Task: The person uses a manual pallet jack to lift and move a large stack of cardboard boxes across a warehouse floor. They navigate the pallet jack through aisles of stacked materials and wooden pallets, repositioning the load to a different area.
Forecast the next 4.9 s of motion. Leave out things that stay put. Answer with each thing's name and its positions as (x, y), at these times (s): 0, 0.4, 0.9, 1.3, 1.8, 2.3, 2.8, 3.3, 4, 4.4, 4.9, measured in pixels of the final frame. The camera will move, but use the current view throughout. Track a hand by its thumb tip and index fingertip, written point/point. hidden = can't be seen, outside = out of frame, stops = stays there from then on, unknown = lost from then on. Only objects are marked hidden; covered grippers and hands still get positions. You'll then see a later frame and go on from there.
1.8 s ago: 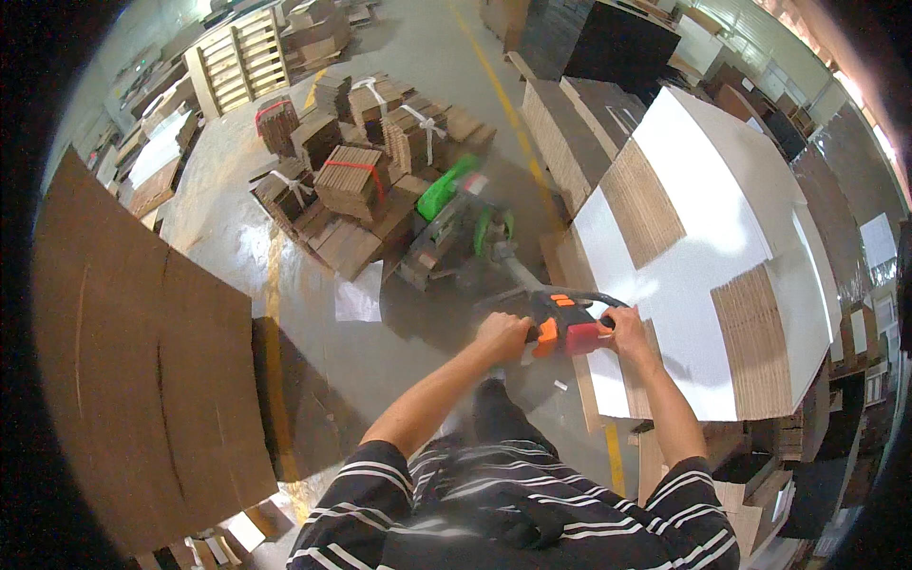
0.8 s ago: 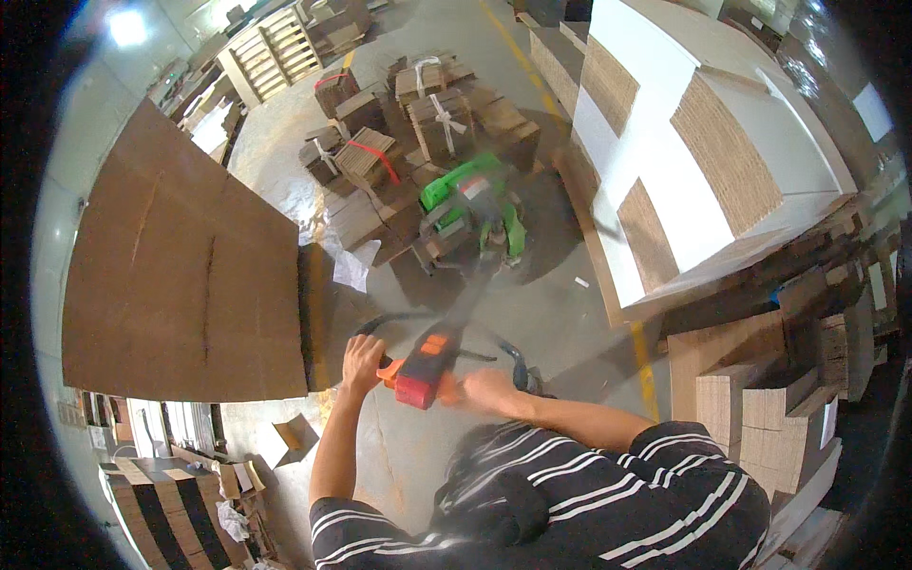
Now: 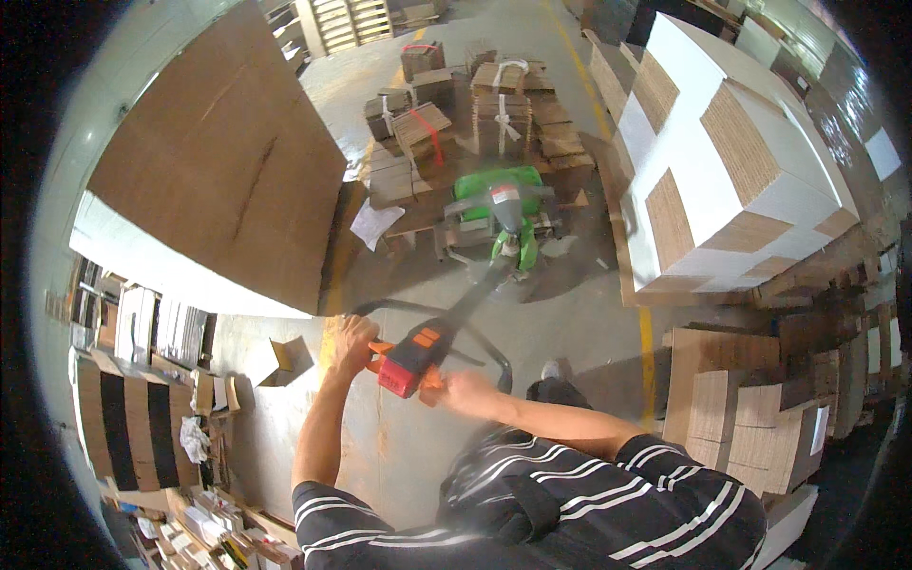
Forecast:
green pallet jack: (503, 209) (580, 250) (606, 418) (601, 430) (579, 409) (561, 366) (539, 292) (512, 192) (536, 128) (539, 89) (532, 48)
pallet of bundled cardboard: (467, 142) (570, 179) (621, 395) (615, 417) (593, 395) (578, 347) (556, 263) (522, 159) (544, 98) (543, 63) (533, 27)
left hand: (380, 338)/(370, 334) (577, 413)/(569, 412) (623, 471)/(619, 468) (601, 463)/(599, 461) (581, 444)/(579, 443) (559, 413)/(556, 414) (524, 359)/(521, 360) (480, 263)/(477, 263) (503, 187)/(501, 187) (518, 140)/(515, 140) (522, 88)/(522, 87)
right hand: (427, 391)/(449, 386) (637, 390)/(644, 382) (647, 448)/(656, 438) (625, 446)/(632, 436) (606, 427)/(614, 417) (583, 395)/(582, 389) (554, 348)/(553, 344) (518, 267)/(515, 266) (538, 193)/(537, 195) (548, 144)/(548, 148) (550, 92)/(552, 97)

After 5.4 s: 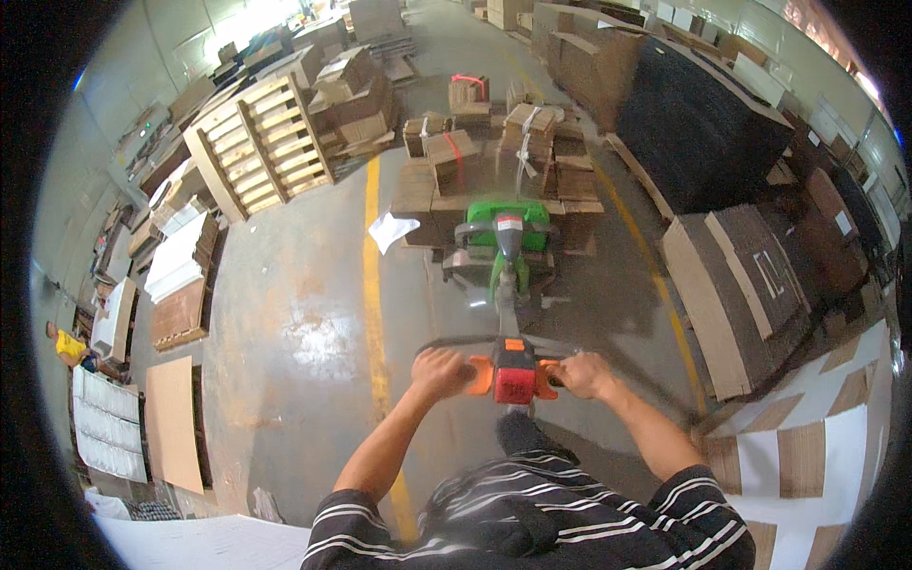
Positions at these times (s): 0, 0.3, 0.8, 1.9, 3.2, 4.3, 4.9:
green pallet jack: (507, 231) (532, 206) (538, 150) (564, 85) (577, 59) (580, 65) (575, 69)
pallet of bundled cardboard: (493, 157) (515, 140) (516, 109) (536, 64) (546, 42) (549, 46) (533, 36)
left hand: (466, 365)/(456, 369) (463, 327)/(454, 329) (508, 253)/(499, 252) (544, 155)/(539, 155) (562, 119)/(558, 113) (579, 129)/(575, 122) (578, 131)/(574, 125)
right hand: (546, 370)/(557, 375) (543, 337)/(554, 347) (571, 261)/(576, 272) (599, 165)/(603, 173) (606, 126)/(604, 124) (623, 141)/(615, 128) (623, 134)/(620, 128)

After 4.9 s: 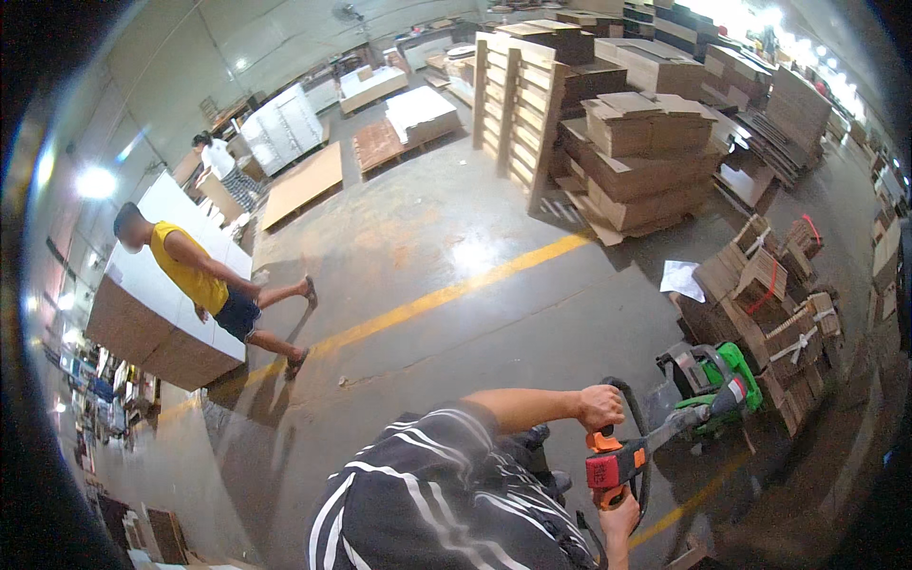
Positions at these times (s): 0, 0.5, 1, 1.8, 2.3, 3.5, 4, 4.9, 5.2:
green pallet jack: (715, 385) (681, 378) (579, 413) (395, 462) (315, 482) (224, 493) (212, 491) (199, 494) (194, 493)
left hand: (605, 427)/(612, 418) (572, 425)/(581, 415) (481, 445)/(488, 438) (370, 484)/(372, 479) (308, 491)/(308, 488) (227, 486)/(229, 483) (215, 496)/(217, 496) (199, 500)/(201, 499) (194, 493)/(196, 494)
right hand: (601, 493)/(624, 487) (563, 494)/(582, 497) (482, 509)/(499, 515) (379, 536)/(385, 542) (316, 536)/(318, 538) (233, 513)/(239, 516) (223, 522)/(226, 523) (204, 520)/(204, 520) (195, 510)/(197, 513)

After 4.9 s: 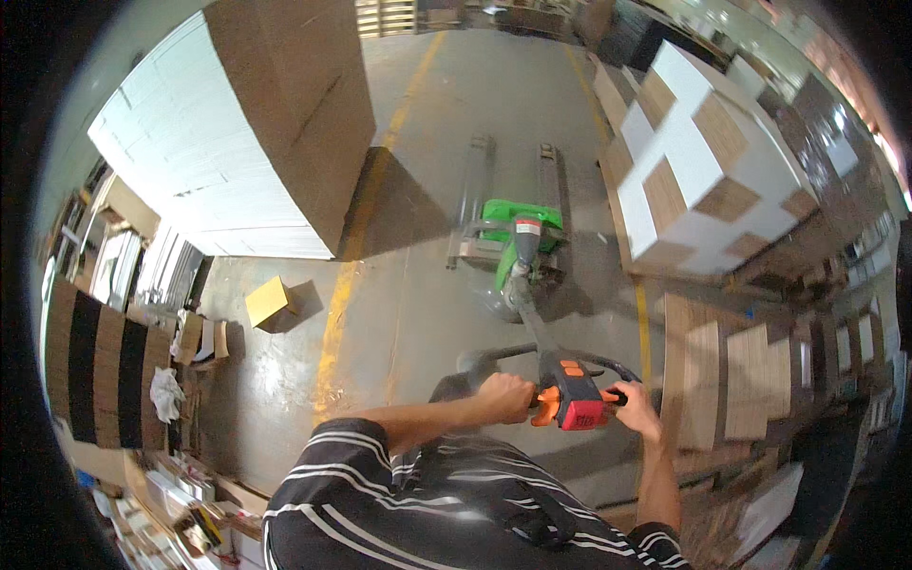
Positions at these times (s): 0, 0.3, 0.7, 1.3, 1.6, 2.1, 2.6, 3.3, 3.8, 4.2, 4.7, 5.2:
green pallet jack: (522, 232) (516, 300) (486, 355) (507, 362) (554, 345) (598, 281) (609, 190) (599, 103) (571, 66) (560, 48) (547, 33) (539, 23)
left hand: (526, 406)/(519, 400) (487, 488)/(488, 483) (383, 443)/(382, 435) (357, 384)/(341, 366) (393, 354)/(376, 334) (479, 366)/(475, 361) (567, 290)/(566, 283) (603, 161)/(600, 159) (576, 102)/(574, 97) (558, 70)/(558, 66) (544, 51)/(544, 47) (543, 36)/(541, 32)
right hand: (607, 406)/(608, 391) (573, 489)/(583, 480) (460, 496)/(469, 486) (407, 458)/(412, 450) (449, 422)/(450, 422) (567, 409)/(567, 409) (637, 311)/(639, 313) (644, 165)/(645, 175) (613, 107)/(616, 117) (593, 70)/(598, 84) (577, 47)/(582, 59) (570, 31)/(576, 41)

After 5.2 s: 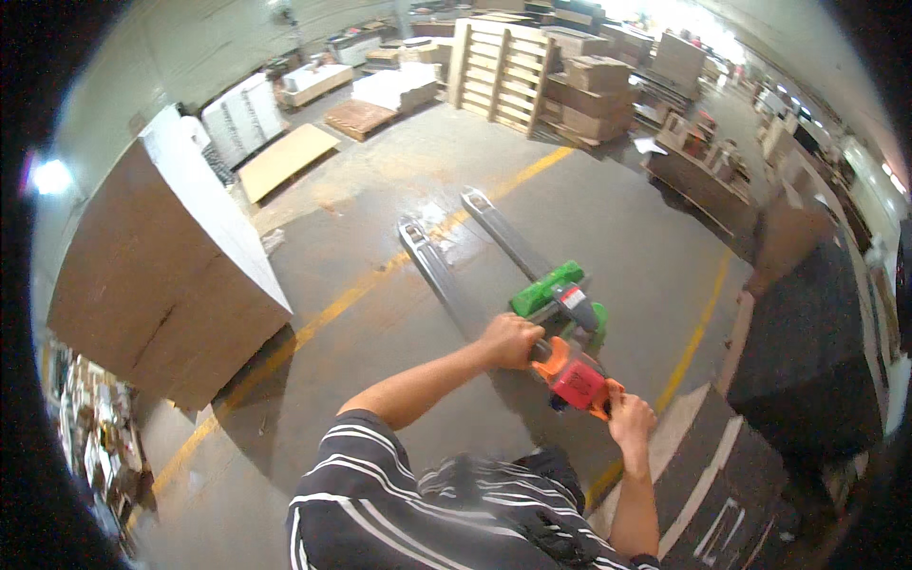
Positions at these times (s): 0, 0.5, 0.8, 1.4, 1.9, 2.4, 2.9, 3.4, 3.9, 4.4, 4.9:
green pallet jack: (556, 299) (599, 225) (592, 194) (582, 134) (524, 109) (450, 103) (392, 99) (338, 108) (298, 115) (273, 116) (260, 118)
left hand: (527, 356)/(532, 341) (621, 327)/(621, 315) (674, 293)/(671, 284) (643, 202)/(641, 201) (610, 164)/(603, 168) (551, 124)/(544, 125) (462, 141)/(456, 143) (385, 148)/(381, 148) (318, 158)/(315, 159) (276, 160)/(272, 161) (263, 165)/(258, 168)
right hand: (613, 384)/(617, 406) (686, 314)/(692, 322) (707, 260)/(713, 264) (656, 170)/(664, 178) (608, 139)/(609, 137) (538, 108)/(538, 107) (463, 106)/(465, 113) (400, 116)/(402, 122) (339, 127)/(347, 136) (298, 135)/(296, 140) (285, 144)/(276, 143)

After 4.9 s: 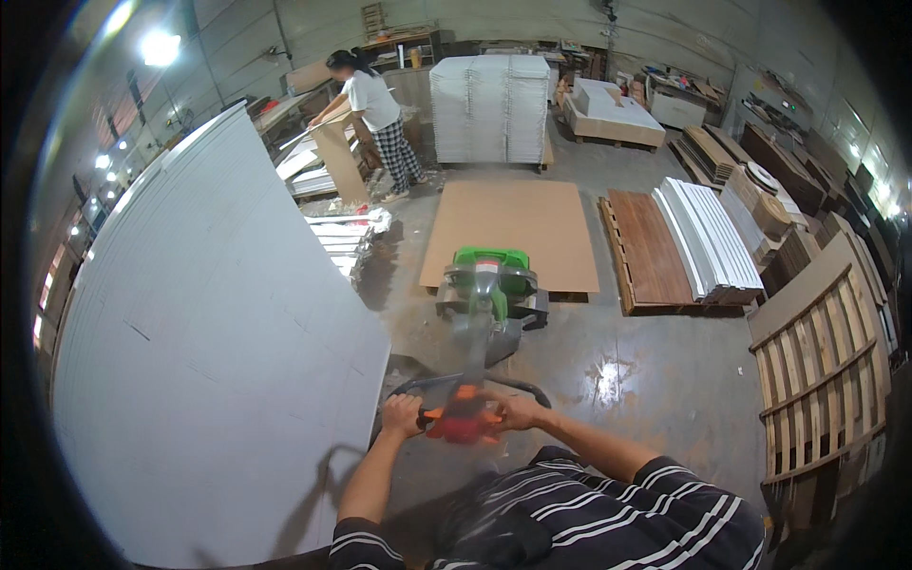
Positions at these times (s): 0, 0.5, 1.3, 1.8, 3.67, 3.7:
green pallet jack: (489, 272) (496, 266) (525, 276) (551, 330) outside outside
pallet topped with a flat brown sheet: (510, 232) (523, 227) (565, 237) (590, 286) outside outside
left hand: (428, 413)/(416, 410) (438, 407)/(429, 400) (465, 433)/(456, 425) (522, 487)/(520, 485) unknown
right hand: (491, 433)/(480, 389) (504, 427)/(487, 378) (545, 429)/(520, 390) (600, 473)/(609, 445) unknown

